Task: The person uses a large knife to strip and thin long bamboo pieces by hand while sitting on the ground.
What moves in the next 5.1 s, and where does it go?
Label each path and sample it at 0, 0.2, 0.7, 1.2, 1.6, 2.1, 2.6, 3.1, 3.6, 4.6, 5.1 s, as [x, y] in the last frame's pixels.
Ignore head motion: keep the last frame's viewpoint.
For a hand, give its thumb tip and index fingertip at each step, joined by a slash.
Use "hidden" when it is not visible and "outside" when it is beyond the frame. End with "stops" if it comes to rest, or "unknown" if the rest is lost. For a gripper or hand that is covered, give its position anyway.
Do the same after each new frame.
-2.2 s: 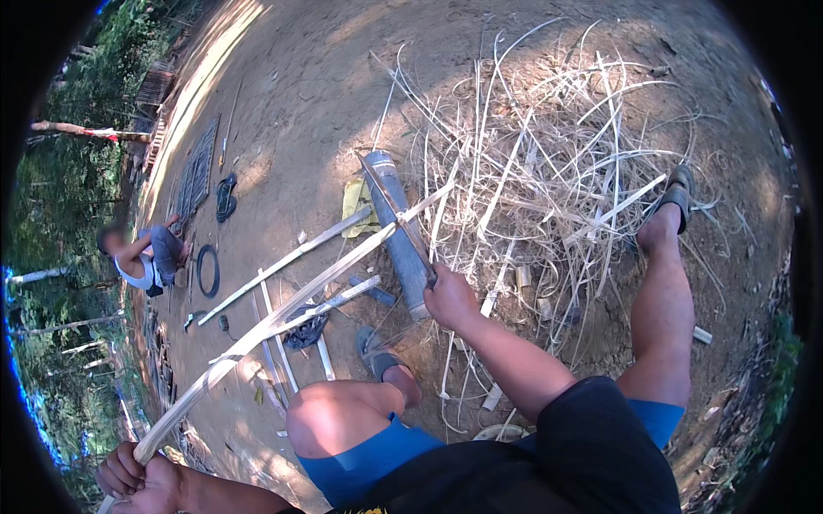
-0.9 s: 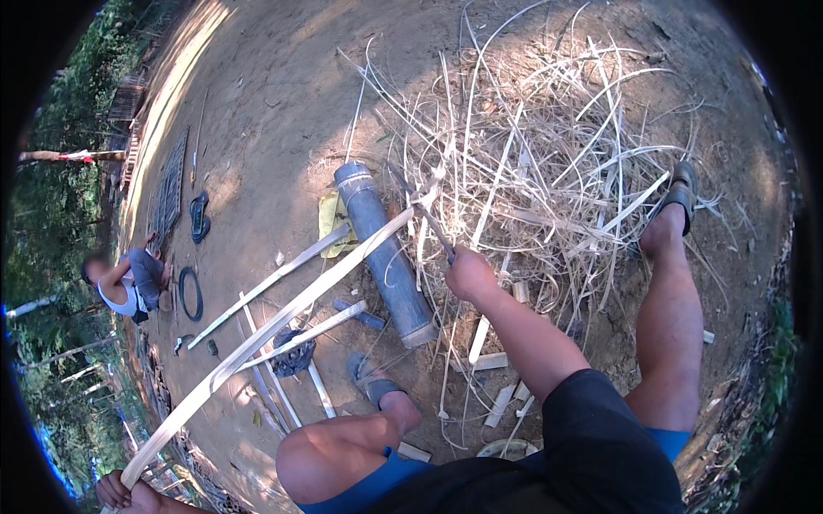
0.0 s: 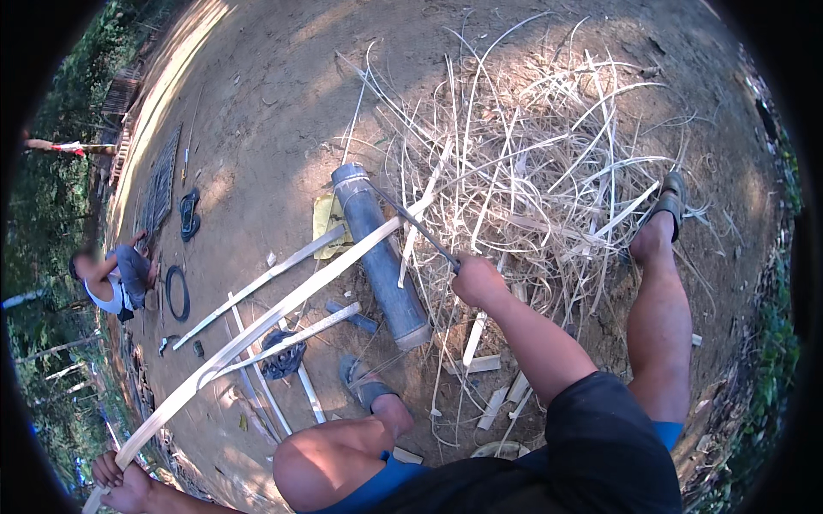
large knife (machete): [419, 227] [465, 221] [455, 227] [469, 237] [447, 303] [311, 432] [283, 499] [375, 405] [393, 396] [465, 421] [475, 420]
long bamboo strip: [257, 330] [255, 329] [258, 332] [245, 411] [243, 445] [281, 481] [287, 501] outside outside outside outside
right hand: [471, 273]/[473, 266] [484, 270]/[486, 263] [471, 281]/[474, 274] [479, 296]/[484, 293] [465, 365]/[469, 349] [407, 454]/[403, 438] [387, 513]/[374, 497] [424, 457]/[425, 445] [431, 465]/[435, 455] [484, 476]/[488, 470] [494, 475]/[498, 469]

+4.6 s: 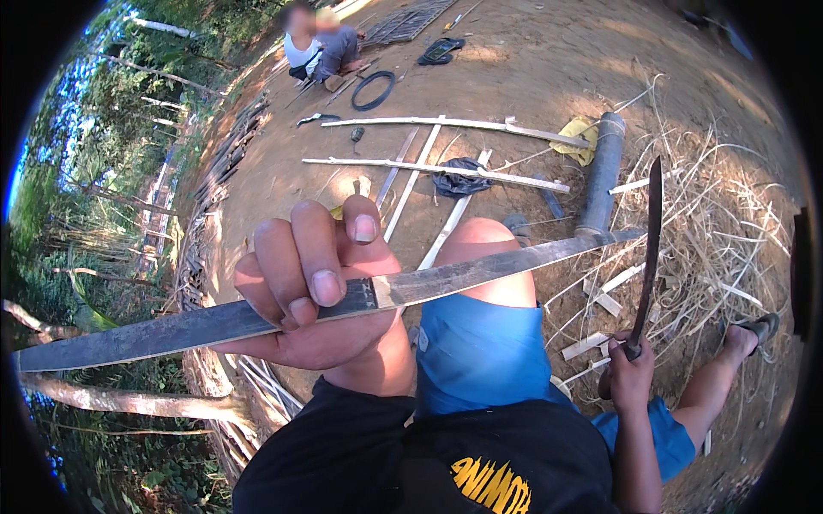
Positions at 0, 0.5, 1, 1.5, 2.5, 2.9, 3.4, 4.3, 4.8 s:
large knife (machete): [651, 267] [655, 272] [655, 264] [524, 230] [493, 260] [536, 244] [509, 268] [551, 245] [586, 222]
long bamboo strip: [341, 301] [325, 307] [234, 314] [426, 366] [469, 351] [479, 345] [474, 336] [484, 327] [420, 291]
left hand: [235, 360]/[291, 332] [222, 371]/[280, 326] [111, 379]/[137, 351] [318, 445]/[403, 403] [350, 444]/[414, 400] [357, 450]/[420, 405] [355, 436]/[420, 390] [354, 436]/[417, 388] [217, 408]/[283, 358]
right hand: [614, 342]/[618, 340] [618, 349]/[622, 347] [618, 350]/[623, 347] [554, 370]/[565, 348] [540, 375]/[542, 366] [552, 355]/[555, 343] [551, 374]/[553, 362] [573, 347]/[579, 334] [596, 310]/[598, 298]

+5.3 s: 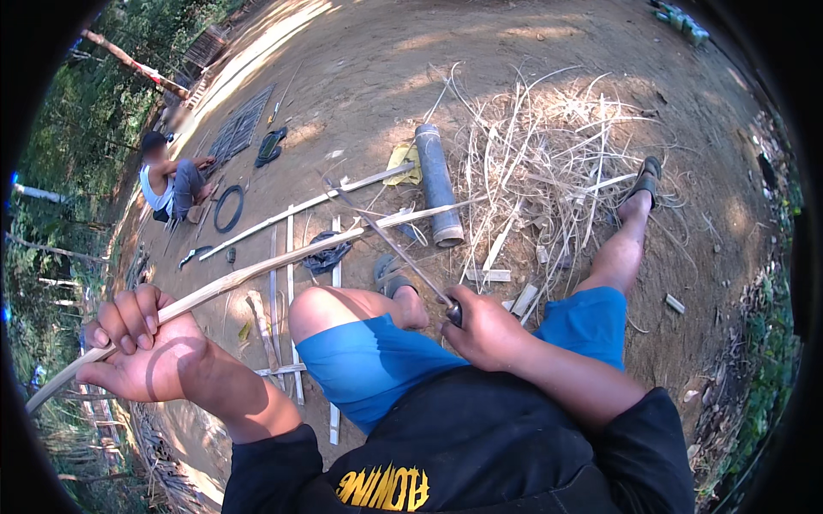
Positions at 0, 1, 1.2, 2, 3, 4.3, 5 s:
large knife (machete): [399, 249] [468, 219] [402, 232] [410, 231] [449, 224] [505, 214] [509, 216]
long bamboo strip: [238, 278] [271, 262] [278, 266] [294, 261] [298, 253] [306, 252] [311, 244]
left hand: [78, 382]/[106, 340] [78, 366]/[106, 336] [77, 370]/[105, 342] [65, 369]/[95, 340] [51, 310]/[75, 284] [52, 270]/[74, 252] [74, 281]/[99, 266]
right hand: [445, 324]/[450, 302] [486, 271]/[486, 265] [457, 283]/[455, 273] [465, 281]/[462, 271] [476, 262]/[475, 253] [514, 250]/[514, 248] [515, 253]/[516, 256]

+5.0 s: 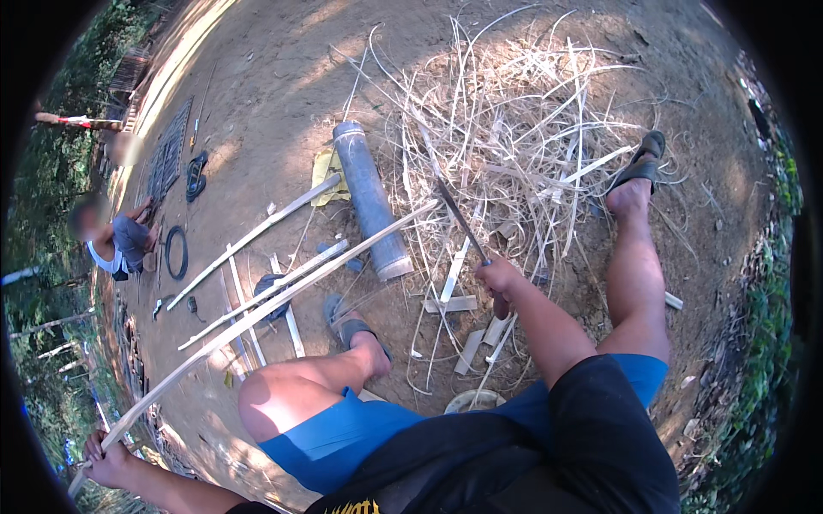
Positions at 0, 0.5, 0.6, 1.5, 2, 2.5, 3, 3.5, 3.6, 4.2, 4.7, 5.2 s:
large knife (machete): [464, 226] [483, 261] [492, 266] [486, 320] [470, 323] [463, 328] [331, 333] [367, 306] [360, 302] [374, 292] [386, 291] [470, 255]
long bamboo strip: [244, 324] [230, 398] [226, 411] [194, 510] [186, 493] [201, 463] [213, 451] [223, 452] [223, 448] [223, 448] [226, 443] [226, 436]
left hand: [81, 470]/[88, 454] outside outside outside outside outside outside outside outside outside outside outside
right hand: [476, 272]/[478, 275] [474, 297]/[476, 300] [481, 302]/[482, 305] [481, 369]/[478, 362] [471, 380]/[472, 371] [458, 380]/[460, 373] [399, 380]/[396, 364] [413, 366]/[413, 349] [416, 364]/[416, 347] [426, 347]/[426, 332] [437, 337]/[437, 322] [482, 309]/[487, 305]

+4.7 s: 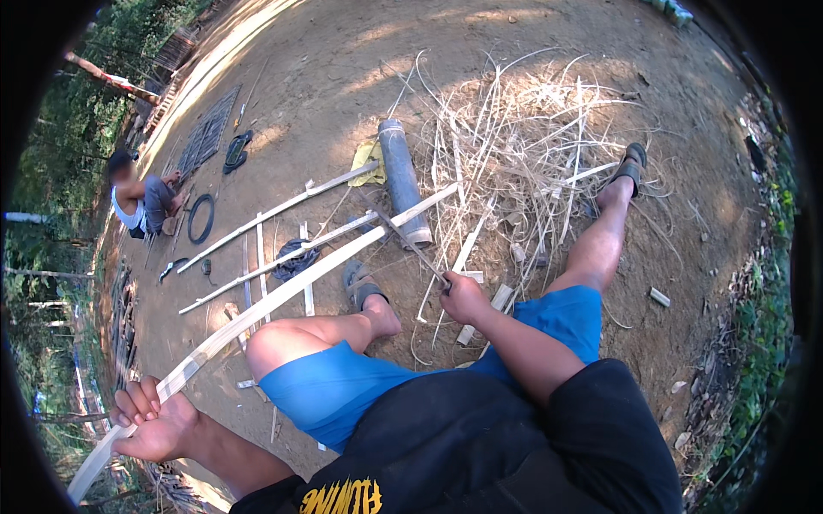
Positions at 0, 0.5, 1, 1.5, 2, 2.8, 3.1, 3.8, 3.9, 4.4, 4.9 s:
large knife (machete): [411, 245] [482, 235] [486, 236] [507, 170] [574, 153] [484, 198] [432, 222] [387, 213] [381, 214] [383, 219] [386, 253]
long bamboo strip: [248, 317] [249, 315] [233, 335] [217, 315] [260, 311] [224, 350] [205, 362] [127, 390] [129, 393] [128, 402] [194, 359]
left hand: [108, 444]/[129, 418] [109, 437]/[127, 409] [202, 361]/[211, 321] [80, 452]/[84, 441] [93, 456]/[99, 454] [104, 443]/[95, 407] [115, 445]/[103, 399] [118, 426]/[127, 382] [128, 428]/[133, 381] [135, 429]/[140, 383] [147, 419]/[163, 385]
right hand: [450, 290]/[451, 280] [489, 283]/[493, 283] [478, 286]/[481, 290] [470, 257]/[479, 251] [490, 257]/[498, 241] [468, 305]/[476, 293] [446, 313]/[452, 301] [413, 296]/[416, 287] [411, 298]/[414, 288] [415, 304]/[417, 295] [416, 315]/[422, 303]

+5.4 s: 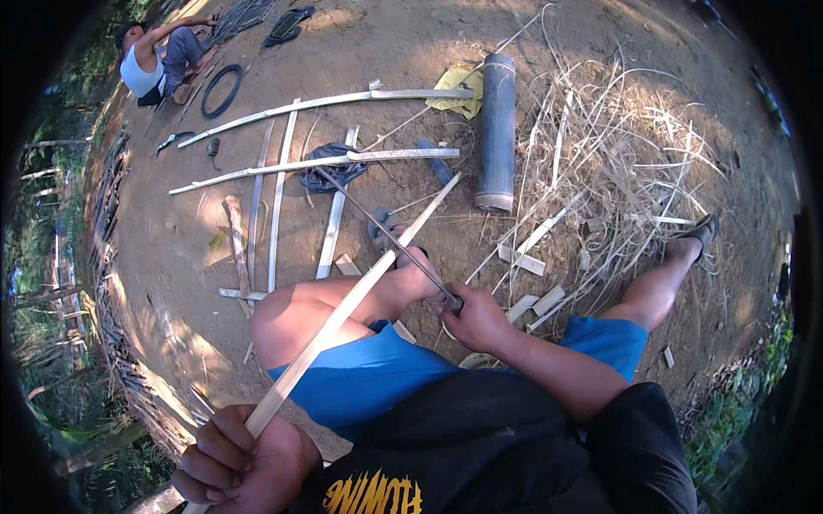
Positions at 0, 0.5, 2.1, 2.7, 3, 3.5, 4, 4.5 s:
large knife (machete): [392, 240] [436, 253] [444, 223] [401, 219] [417, 209] [391, 221] [453, 211] [424, 210]
long bamboo strip: [296, 370] [322, 356] [309, 299] [304, 281] [304, 279] [301, 285] [297, 282] [294, 273]
left hand: outside/[223, 492] outside/[238, 504] [140, 490]/[168, 451] [106, 452]/[136, 418] [108, 456]/[144, 419] [111, 464]/[143, 420] [107, 459]/[141, 414] [98, 446]/[132, 402]
right hand: [444, 307]/[448, 295] [464, 307]/[465, 297] [473, 265]/[472, 255] [451, 276]/[450, 266] [451, 271]/[453, 261] [448, 270]/[449, 260] [468, 259]/[469, 254] [461, 262]/[464, 256]

